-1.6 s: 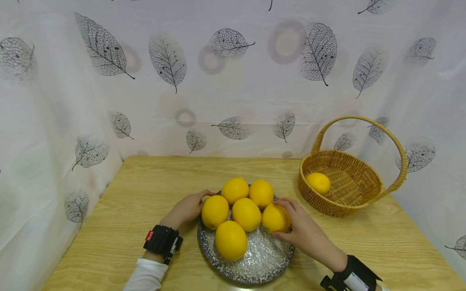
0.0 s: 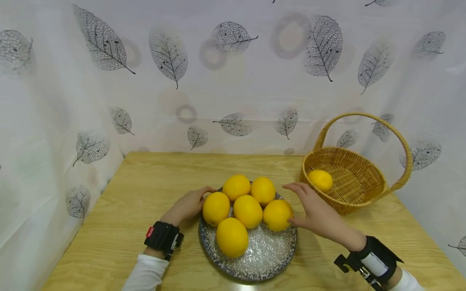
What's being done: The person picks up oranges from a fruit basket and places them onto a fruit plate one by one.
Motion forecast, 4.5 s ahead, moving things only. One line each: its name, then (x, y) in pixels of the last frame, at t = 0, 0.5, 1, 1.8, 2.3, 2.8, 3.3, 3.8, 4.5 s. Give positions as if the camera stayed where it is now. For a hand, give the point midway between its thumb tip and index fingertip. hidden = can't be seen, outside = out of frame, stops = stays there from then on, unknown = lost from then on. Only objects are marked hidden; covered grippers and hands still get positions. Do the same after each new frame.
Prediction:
orange: (320, 180) (320, 180) (318, 178) (322, 176) (308, 185) (280, 218) (265, 239) (264, 241) (276, 248)
right hand: (286, 203) (315, 172) (317, 178) (321, 175) (304, 186) (276, 222) (259, 245) (259, 253) (265, 257)

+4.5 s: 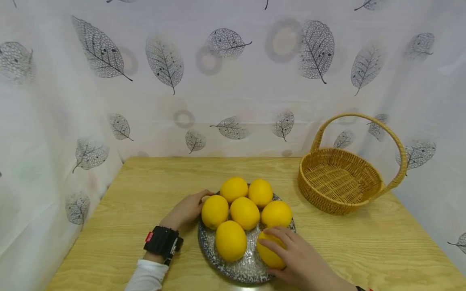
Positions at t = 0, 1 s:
orange: (272, 248) (263, 243)
right hand: (262, 258) (254, 254)

